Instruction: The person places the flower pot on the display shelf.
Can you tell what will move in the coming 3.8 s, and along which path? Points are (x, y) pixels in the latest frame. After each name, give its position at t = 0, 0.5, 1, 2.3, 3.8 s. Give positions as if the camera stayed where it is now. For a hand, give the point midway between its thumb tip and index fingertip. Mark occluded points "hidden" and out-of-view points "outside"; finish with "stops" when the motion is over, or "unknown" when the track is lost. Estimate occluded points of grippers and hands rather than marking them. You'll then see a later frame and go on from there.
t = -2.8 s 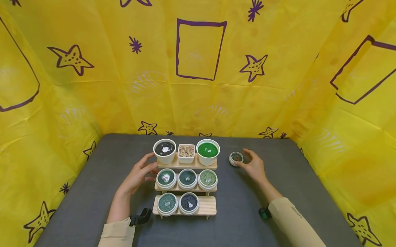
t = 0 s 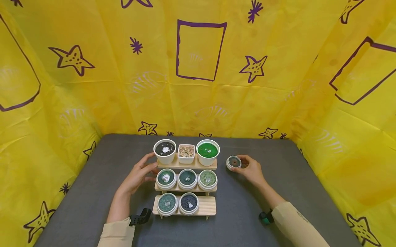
small round white flower pot with teal filling and brown center: (234, 163) (233, 166) (232, 171) (226, 197) (211, 204)
right hand: (232, 164) (232, 168) (231, 172) (225, 199) (211, 207)

